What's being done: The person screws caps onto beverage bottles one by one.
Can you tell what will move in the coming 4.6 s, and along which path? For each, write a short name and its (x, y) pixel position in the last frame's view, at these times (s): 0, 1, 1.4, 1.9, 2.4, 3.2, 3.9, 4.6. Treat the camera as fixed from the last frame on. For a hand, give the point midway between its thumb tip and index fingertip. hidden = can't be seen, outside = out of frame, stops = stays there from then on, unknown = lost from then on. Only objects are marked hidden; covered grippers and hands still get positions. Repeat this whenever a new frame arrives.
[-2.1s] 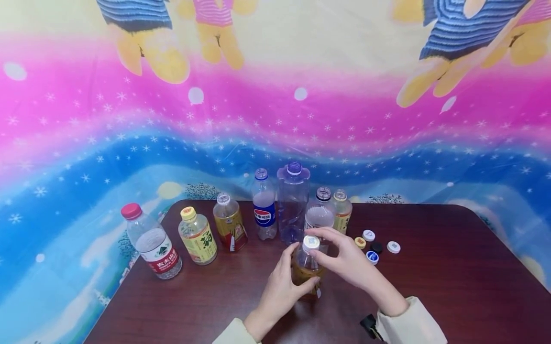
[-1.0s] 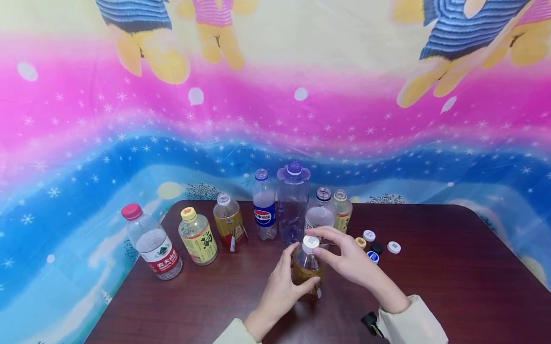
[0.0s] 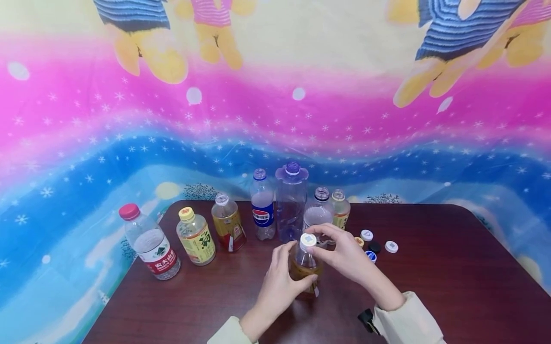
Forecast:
tea bottle with gold and red label: (305, 269) (223, 260) (204, 261) stops
white cap with QR code: (308, 241) (216, 231) (195, 232) stops
left hand: (309, 260) (220, 249) (199, 252) (194, 250) (187, 247) (237, 215) (226, 205) (233, 209)
right hand: (309, 241) (403, 219) (403, 243) (395, 248) (397, 253) (404, 251) (400, 248) (391, 243)

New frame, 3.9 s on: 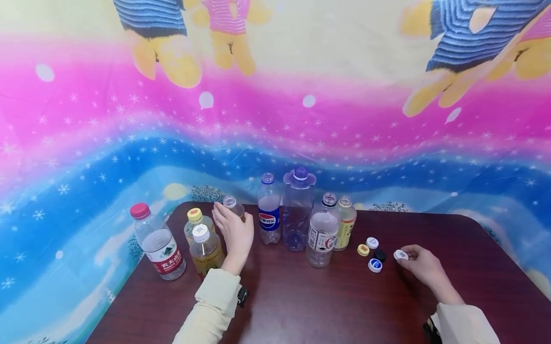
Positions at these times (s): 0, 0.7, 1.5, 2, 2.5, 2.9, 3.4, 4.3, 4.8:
tea bottle with gold and red label: (235, 224) (240, 227) (290, 258) (319, 269) stops
white cap with QR code: (400, 255) (393, 249) (360, 241) (336, 237) (329, 237) (326, 238) stops
left hand: (233, 207) (240, 211) (291, 241) (325, 254) stops
right hand: (406, 256) (397, 251) (362, 241) (338, 239) (331, 239) (329, 239) stops

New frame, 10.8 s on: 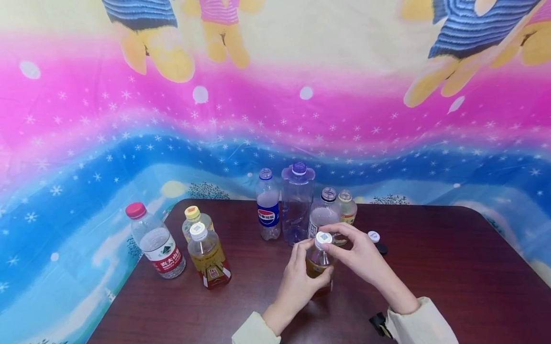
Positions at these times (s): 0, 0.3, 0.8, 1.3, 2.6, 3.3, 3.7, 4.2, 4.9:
tea bottle with gold and red label: (319, 264) (320, 264) (320, 264) (320, 264) (319, 264) (320, 266) (320, 267) (321, 268) (286, 253)
white cap with QR code: (324, 239) (324, 238) (324, 239) (323, 239) (323, 238) (323, 237) (323, 238) (323, 239) (282, 223)
left hand: (327, 256) (328, 256) (328, 256) (328, 256) (327, 256) (327, 254) (326, 254) (326, 257) (287, 238)
right hand: (323, 239) (323, 239) (322, 239) (322, 240) (324, 240) (325, 239) (324, 238) (324, 239) (373, 220)

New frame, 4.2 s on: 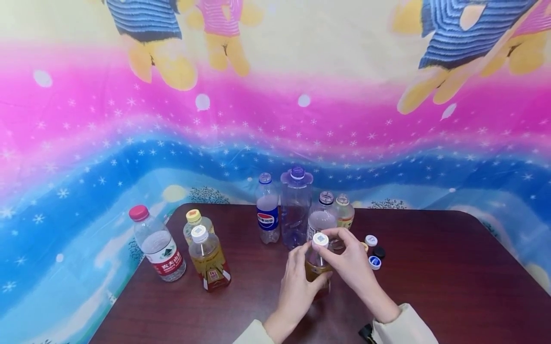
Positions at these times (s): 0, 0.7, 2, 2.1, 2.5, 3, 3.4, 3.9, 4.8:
tea bottle with gold and red label: (318, 268) (284, 255) (243, 224) stops
white cap with QR code: (320, 240) (281, 225) (238, 200) stops
Pepsi bottle with blue label: (268, 211) (268, 211) (268, 211) (268, 211) (268, 211) (268, 211) (268, 211) (269, 211) (264, 225)
blue and white Pepsi cap: (375, 262) (375, 262) (374, 262) (374, 261) (375, 263) (378, 261) (379, 262) (381, 259) (380, 236)
left hand: (324, 258) (285, 240) (243, 213) (243, 213) (240, 213) (253, 212) (267, 191) (269, 190) (265, 201)
right hand: (321, 241) (369, 222) (379, 263) (380, 263) (380, 264) (382, 263) (384, 264) (386, 263) (383, 237)

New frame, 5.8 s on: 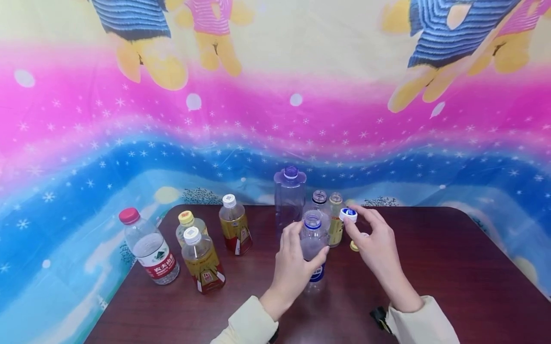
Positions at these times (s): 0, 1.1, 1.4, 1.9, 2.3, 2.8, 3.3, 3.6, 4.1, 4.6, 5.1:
blue and white Pepsi cap: (348, 215) (324, 220) stops
right hand: (350, 214) (325, 219) stops

